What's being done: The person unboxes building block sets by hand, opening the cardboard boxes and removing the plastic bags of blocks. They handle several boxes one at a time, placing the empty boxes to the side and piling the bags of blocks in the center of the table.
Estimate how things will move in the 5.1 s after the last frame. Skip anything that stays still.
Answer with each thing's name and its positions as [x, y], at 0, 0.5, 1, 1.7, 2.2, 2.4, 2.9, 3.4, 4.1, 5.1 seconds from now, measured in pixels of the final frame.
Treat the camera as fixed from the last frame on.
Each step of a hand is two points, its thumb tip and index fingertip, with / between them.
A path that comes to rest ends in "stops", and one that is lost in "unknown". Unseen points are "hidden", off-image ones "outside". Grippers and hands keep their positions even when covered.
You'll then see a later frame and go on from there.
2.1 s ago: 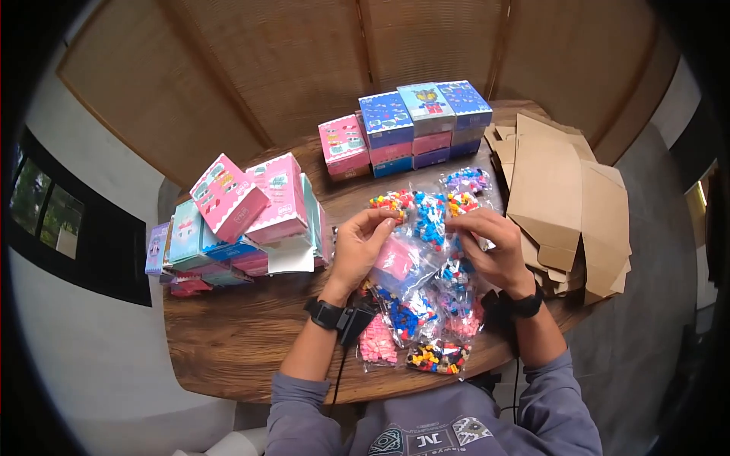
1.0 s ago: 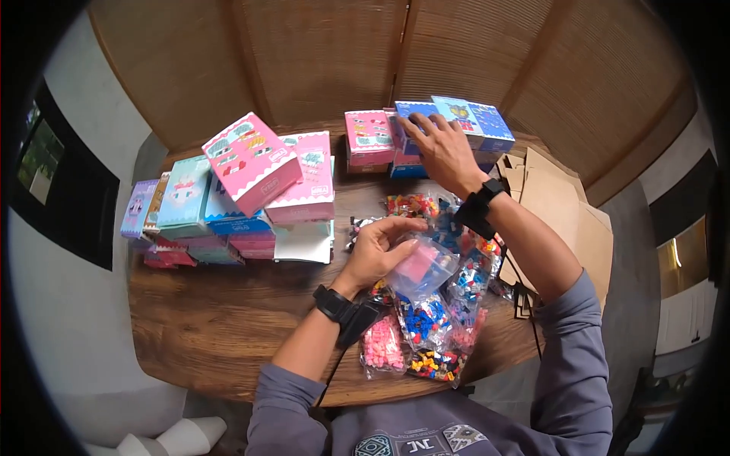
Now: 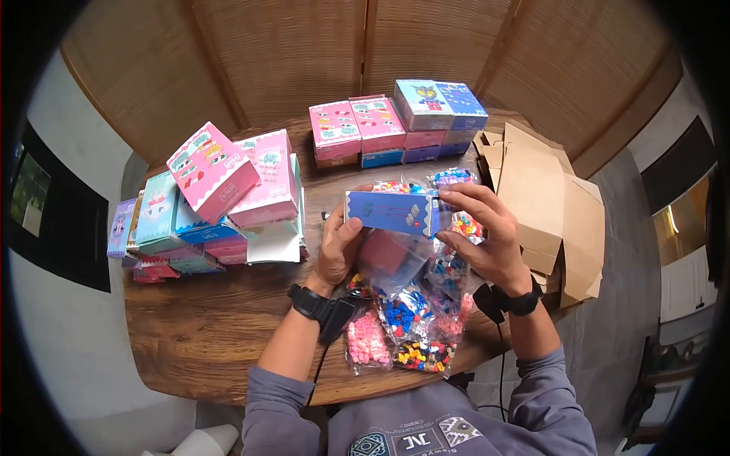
dark blue patterned box: [390, 212] [390, 209] [395, 219] [383, 214] [370, 210] [366, 228] [366, 228] [366, 220] [374, 220] [442, 260]
clear bag of white blocks: hidden hidden hidden hidden [472, 216] [509, 208] [440, 240] stops
left hand: [356, 220]/[370, 189] [360, 221]/[368, 188] [355, 219]/[370, 189] [351, 217]/[365, 189] [328, 211]/[353, 185] [315, 213]/[353, 189] [316, 210]/[348, 189] [316, 209]/[352, 188] [328, 210]/[359, 187] [376, 245]/[395, 184]
right hand: [441, 237]/[443, 194] [433, 241]/[440, 191] [442, 250]/[456, 228] [433, 225]/[434, 200] [502, 216]/[511, 202] [529, 218]/[539, 210] [471, 274]/[473, 247] [419, 254]/[410, 214] [424, 234]/[410, 208] [513, 304]/[502, 271]

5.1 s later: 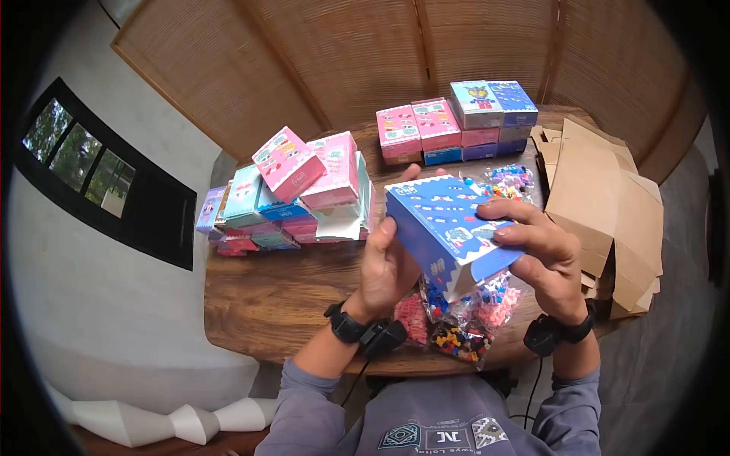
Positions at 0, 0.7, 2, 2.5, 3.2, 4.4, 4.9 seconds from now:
dark blue patterned box: [449, 231] [439, 222] [275, 202] [233, 184] stops
left hand: [388, 212]/[420, 170] [410, 213]/[400, 181] [219, 230]/[235, 198] [208, 190]/[218, 193] [413, 211]/[419, 200] [404, 208]/[416, 201] [404, 208]/[415, 202]
right hand: [507, 276]/[492, 240] [474, 284]/[467, 261] [507, 240]/[506, 227] [527, 209]/[522, 199] [531, 205]/[528, 192] [466, 131]/[463, 92] [462, 128]/[463, 102]

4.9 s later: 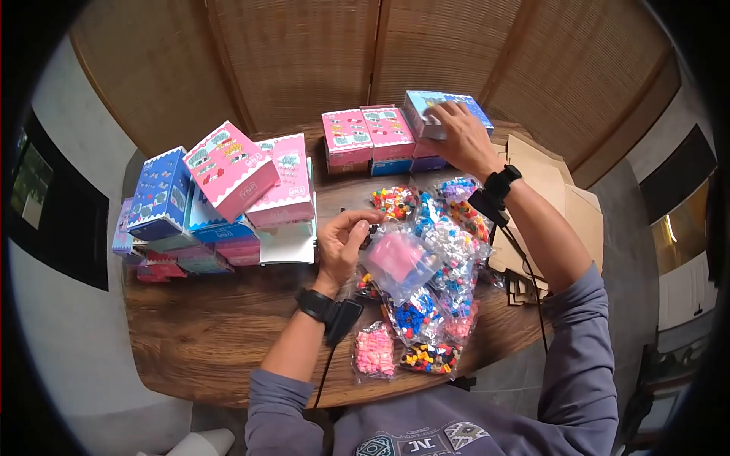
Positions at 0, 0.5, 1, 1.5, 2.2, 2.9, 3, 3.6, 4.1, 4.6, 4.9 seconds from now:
light blue robot box: [427, 113] [427, 114] [424, 115] [417, 126] [384, 220] stops
left hand: [364, 225]/[376, 218] [364, 224]/[376, 218] [365, 224]/[377, 218] [363, 222]/[362, 193] [367, 232]/[369, 194] stops
right hand: [424, 140]/[429, 113] [421, 141]/[420, 112] [417, 139]/[425, 117] [424, 138]/[428, 115] [428, 247]/[420, 220] [487, 180]/[468, 153] [480, 198]/[467, 157] [450, 215]/[465, 209] [430, 236]/[430, 225] [436, 257]/[428, 242] [434, 245]/[429, 226]

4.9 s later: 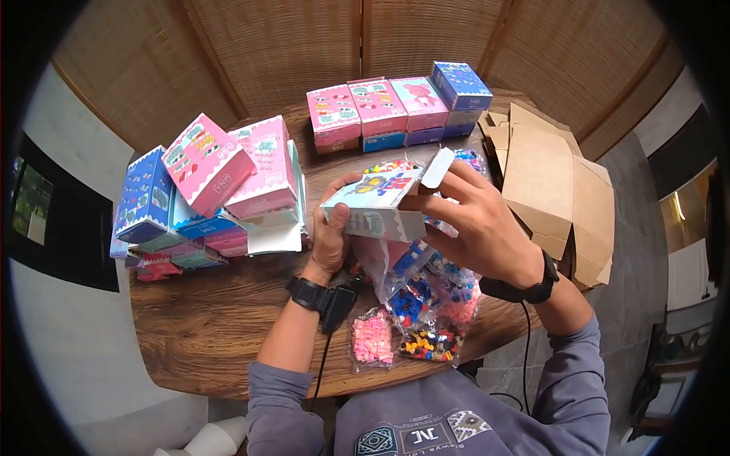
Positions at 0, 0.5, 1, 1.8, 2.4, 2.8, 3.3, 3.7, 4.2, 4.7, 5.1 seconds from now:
light blue robot box: [372, 202] [376, 206] [371, 200] [374, 189] [364, 196] [365, 204] [363, 204] [366, 205] [365, 206] [371, 214] [376, 216]
clear bag of salmon pink blocks: hidden hidden [419, 197] [441, 281] [440, 287] stops
right hand: [425, 228]/[415, 207] [432, 223]/[414, 205] [444, 201]/[446, 188] [477, 289]/[480, 279] [487, 304]/[470, 281] [441, 253]/[427, 177] [389, 222]/[356, 187] [401, 221]/[352, 186] [394, 230]/[351, 192] [388, 238]/[374, 181] [402, 187]/[393, 183]

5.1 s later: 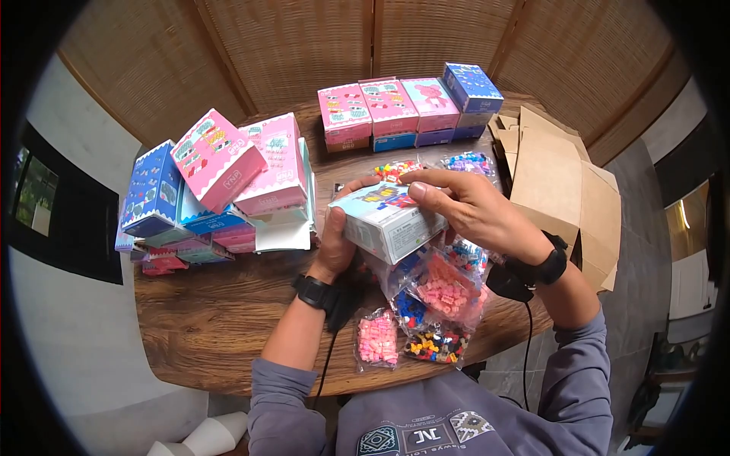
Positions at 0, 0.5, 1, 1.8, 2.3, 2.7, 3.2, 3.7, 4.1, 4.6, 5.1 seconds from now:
light blue robot box: [387, 217] [396, 199] [405, 122] [319, 127] [305, 156] [317, 122] [276, 146] [255, 158] stops
pink patterned box: [218, 160] [218, 160] [218, 160] [218, 160] [213, 165] [206, 169] [204, 170] [191, 173] stops
left hand: [331, 206]/[377, 181] [316, 195]/[365, 175] [331, 188]/[379, 180] [342, 188]/[381, 186] [352, 190]/[378, 178] [352, 192]/[379, 184] [349, 192]/[370, 174] [343, 200]/[360, 181] [353, 193]/[374, 176] [356, 195]/[381, 182] [357, 195]/[382, 182]
right hand: [414, 189]/[404, 183] [433, 187]/[417, 174] [455, 134]/[438, 105] [349, 125]/[346, 112] [332, 157]/[329, 144] [341, 123]/[342, 109] [281, 167]/[304, 153] [264, 204]/[291, 168] [301, 195]/[336, 166] [445, 95]/[469, 65] [468, 98]/[499, 80]

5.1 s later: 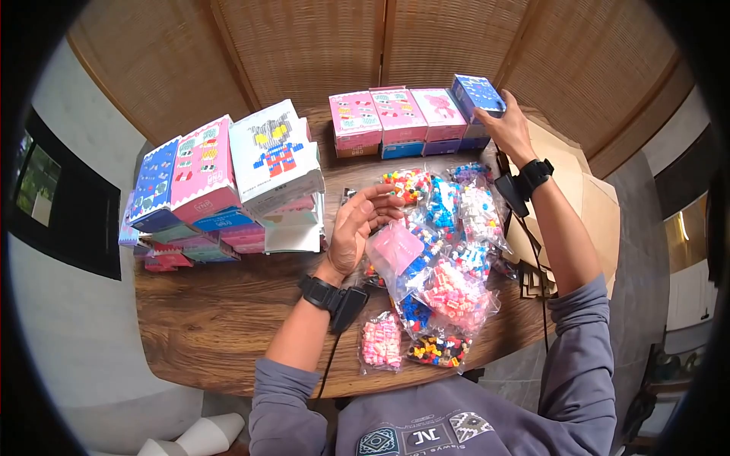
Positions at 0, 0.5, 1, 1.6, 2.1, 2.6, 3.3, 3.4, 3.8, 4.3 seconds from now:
dark blue patterned box: [478, 98] [432, 133] [413, 197] [422, 199] [417, 209] [417, 207] [417, 206] [418, 205] [414, 204] [419, 199]
left hand: [368, 200]/[391, 188] [368, 201]/[378, 173] [351, 196]/[371, 177] [343, 190]/[373, 184] [343, 195]/[374, 187] [345, 189]/[374, 187] [343, 188]/[375, 188] [344, 188]/[374, 188] [346, 190]/[371, 187] [349, 192]/[372, 186]
right hand: [475, 109]/[505, 93] [477, 137]/[468, 123] [443, 236]/[442, 171] [446, 230]/[450, 187] [445, 240]/[450, 204] [446, 233]/[449, 200] [445, 232]/[450, 198] [446, 229]/[450, 195] [450, 227]/[447, 194] [457, 220]/[455, 184]

